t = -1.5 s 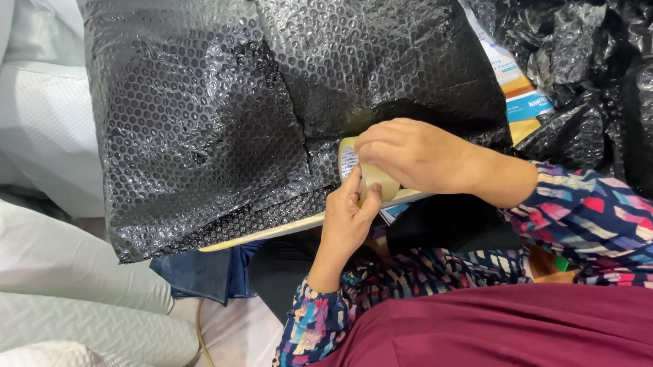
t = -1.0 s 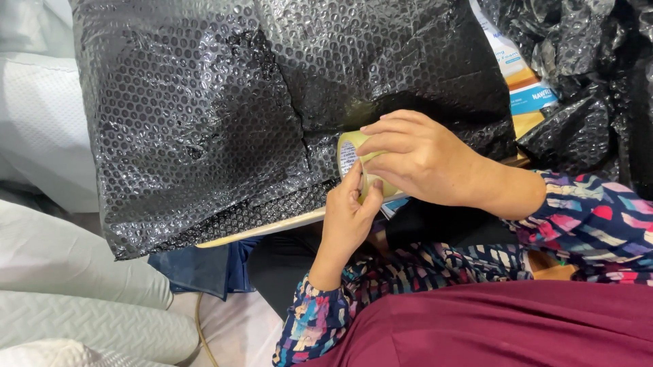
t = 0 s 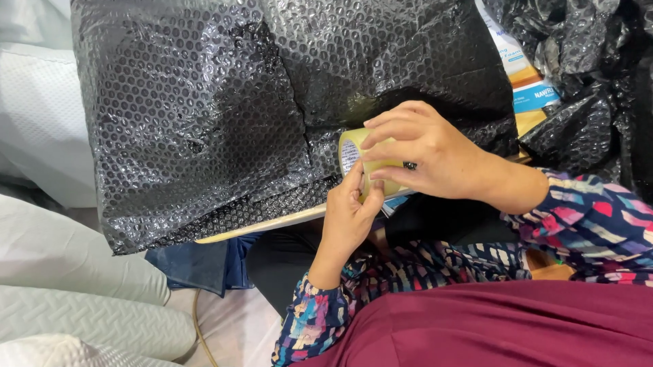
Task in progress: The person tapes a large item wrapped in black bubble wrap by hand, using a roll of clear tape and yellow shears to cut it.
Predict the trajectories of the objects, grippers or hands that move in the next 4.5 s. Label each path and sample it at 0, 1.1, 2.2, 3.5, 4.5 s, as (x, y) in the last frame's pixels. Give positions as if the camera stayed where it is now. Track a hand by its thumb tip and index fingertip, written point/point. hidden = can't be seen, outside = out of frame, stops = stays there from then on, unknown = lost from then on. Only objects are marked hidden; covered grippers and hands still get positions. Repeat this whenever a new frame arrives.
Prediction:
roll of clear tape: (369, 163) (369, 167) (367, 170) (367, 178) (369, 179)
left hand: (376, 186)/(370, 153) (368, 188)/(364, 158) (382, 193)/(343, 146) (380, 210)/(354, 162) (372, 176)/(382, 150)
right hand: (369, 170)/(368, 161) (355, 139)/(361, 143) (359, 165)/(366, 169) (352, 127)/(355, 131) (418, 152)/(365, 115)

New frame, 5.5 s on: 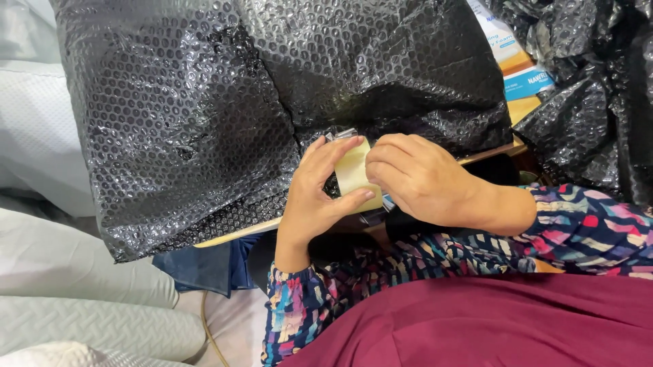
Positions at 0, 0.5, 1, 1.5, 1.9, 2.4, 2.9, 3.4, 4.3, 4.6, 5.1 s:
roll of clear tape: (356, 175) (360, 181) (362, 181) (363, 181) (364, 177) (366, 174) (368, 172) (372, 173) (372, 171) (373, 166) (380, 166)
left hand: (377, 193)/(358, 139) (382, 202)/(362, 144) (383, 202)/(369, 146) (384, 201)/(370, 146) (382, 200)/(368, 141) (368, 154)/(362, 162) (367, 154)/(358, 168) (373, 156)/(383, 136) (369, 145)/(372, 130) (371, 143)/(375, 127) (378, 141)/(387, 128)
right hand: (369, 175)/(370, 171) (371, 141)/(373, 144) (368, 123)/(372, 130) (368, 117)/(371, 123) (371, 119)/(371, 127) (377, 117)/(375, 125) (376, 114)/(374, 124) (380, 103)/(376, 117) (386, 181)/(388, 177) (432, 134)/(426, 131) (495, 80)/(488, 68)

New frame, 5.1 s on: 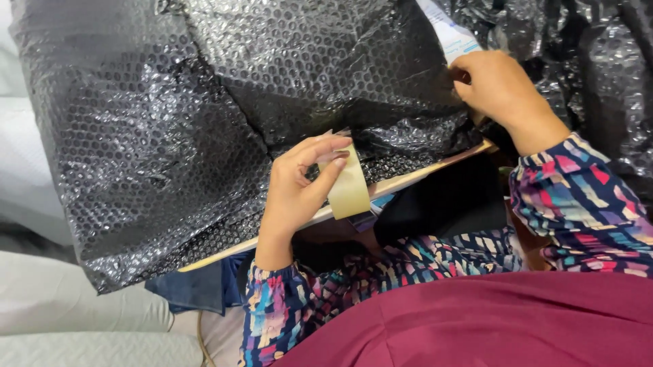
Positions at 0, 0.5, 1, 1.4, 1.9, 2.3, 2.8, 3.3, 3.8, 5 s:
yellow-handled shears: hidden (459, 68) (468, 62) (467, 86) (415, 147) (401, 152) (398, 153) (398, 153) (391, 156) (402, 123)
left hand: (343, 159)/(351, 145) (340, 164)/(348, 147) (339, 163)/(347, 150) (339, 164)/(346, 150) (337, 164)/(346, 150) (334, 170)/(349, 152) (335, 170)/(350, 154) (335, 171)/(349, 155) (336, 174)/(354, 156) (342, 170)/(339, 128)
right hand: (460, 85)/(453, 74) (469, 78)/(462, 65) (494, 69)/(490, 63) (475, 106)/(454, 67) (441, 163)/(412, 138) (426, 163)/(398, 144) (424, 161)/(398, 145) (422, 158)/(397, 147) (417, 166)/(392, 151) (431, 132)/(405, 107)

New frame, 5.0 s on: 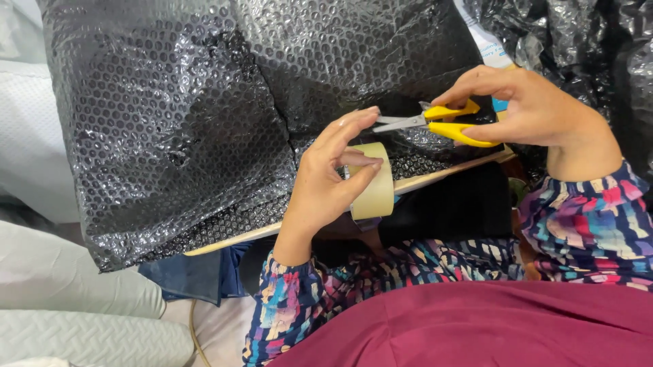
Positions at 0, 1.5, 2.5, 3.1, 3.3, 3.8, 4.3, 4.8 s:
roll of clear tape: (370, 181) (502, 45) (489, 38) stops
yellow-handled shears: (435, 120) (495, 90) hidden (505, 80) stops
small piece of clear tape: (369, 112) outside (479, 28) (388, 67) (354, 86) (329, 107) (323, 118) (287, 85)
left hand: (374, 162)/(378, 117) (511, 2)/outside (464, 87)/(496, 33) (386, 109)/(407, 78) (357, 120)/(377, 93) (331, 137)/(348, 118) (325, 139)/(347, 115) (317, 146)/(340, 131)
right hand: (462, 132)/(438, 105) (512, 82)/(510, 88) (499, 45)/(497, 22) (402, 64)/(398, 72) (375, 77)/(368, 90) (345, 100)/(334, 112) (326, 111)/(325, 118) (329, 77)/(314, 85)

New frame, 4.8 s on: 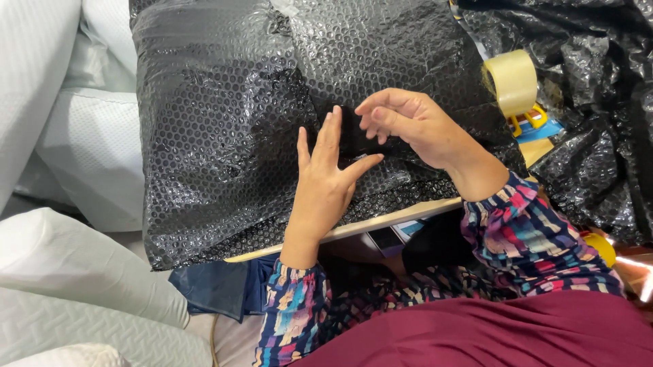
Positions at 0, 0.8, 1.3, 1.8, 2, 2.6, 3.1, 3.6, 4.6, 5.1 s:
small piece of clear tape: (335, 114) (311, 127) (299, 134) (307, 140) (309, 147) (285, 106) (287, 105) (287, 106) (294, 93) (296, 91)
left hand: (356, 167)/(378, 154) (317, 141)/(310, 130) (312, 151)/(310, 137) (316, 162)/(315, 154) (316, 167)/(314, 166) (297, 122)/(281, 91) (315, 124)/(282, 94) (313, 125)/(283, 95) (308, 130)/(295, 109) (304, 129)/(294, 109)
right hand: (373, 109)/(359, 115) (340, 188)/(344, 150) (340, 192)/(348, 151) (326, 165)/(334, 139) (311, 163)/(318, 124) (318, 167)/(315, 123) (309, 82)/(320, 75) (295, 79)/(301, 68) (299, 89)/(304, 61) (300, 126)/(299, 85)

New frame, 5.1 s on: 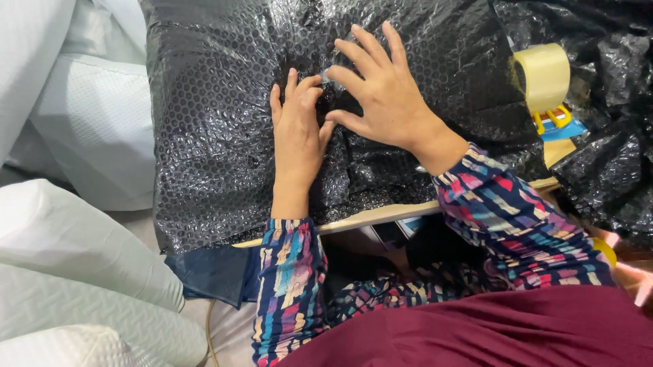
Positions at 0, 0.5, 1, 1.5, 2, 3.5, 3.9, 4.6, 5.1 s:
small piece of clear tape: (323, 76) (319, 83) (335, 69) (335, 69) (335, 69) hidden hidden hidden hidden
left hand: (326, 117)/(321, 96) (329, 116)/(320, 97) (339, 115)/(346, 111) (334, 118)/(371, 109) (349, 141)/(366, 122) (480, 147)/(481, 136) (508, 162)/(514, 149) (402, 134)/(395, 114) (366, 169)/(332, 131)
right hand: (325, 114)/(329, 70) (331, 127)/(325, 83) (356, 114)/(344, 103) (367, 106)/(364, 115) (410, 67)/(400, 72) (560, 109)/(569, 102) (543, 145)/(553, 126) (546, 132)/(551, 124) (355, 169)/(347, 127)

